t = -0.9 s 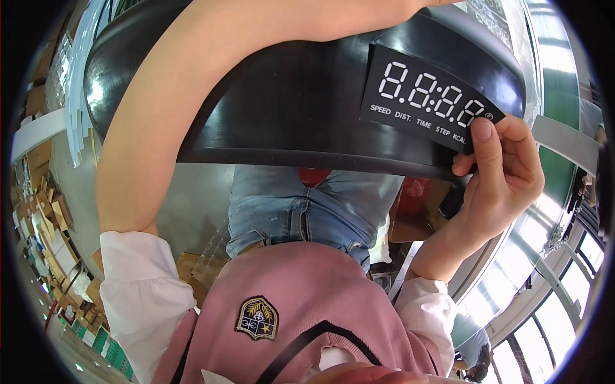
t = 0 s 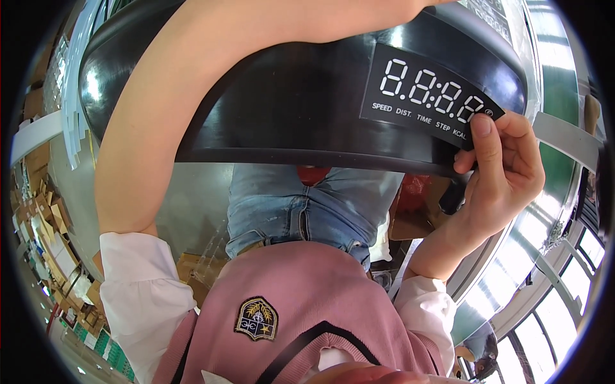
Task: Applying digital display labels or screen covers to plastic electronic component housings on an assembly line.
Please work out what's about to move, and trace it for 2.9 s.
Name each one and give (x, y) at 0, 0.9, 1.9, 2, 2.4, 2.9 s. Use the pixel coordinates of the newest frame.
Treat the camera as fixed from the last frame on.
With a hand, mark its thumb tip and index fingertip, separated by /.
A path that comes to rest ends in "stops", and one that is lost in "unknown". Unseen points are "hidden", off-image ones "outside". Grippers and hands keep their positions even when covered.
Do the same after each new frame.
black curved plastic housing: (307, 84) (343, 82) (342, 78) (330, 90) outside (487, 375)
black digital display label: (430, 97) (422, 103) (385, 77) (359, 75) (466, 302) (472, 374)
left hand: outside (478, 6)/(397, 15) (369, 60)/outside (343, 44)/outside outside (362, 383)/(370, 382)
right hand: (476, 112)/(485, 118) (469, 114)/(480, 126) (449, 55)/(515, 47) (454, 65)/(518, 49) (410, 383)/outside outside

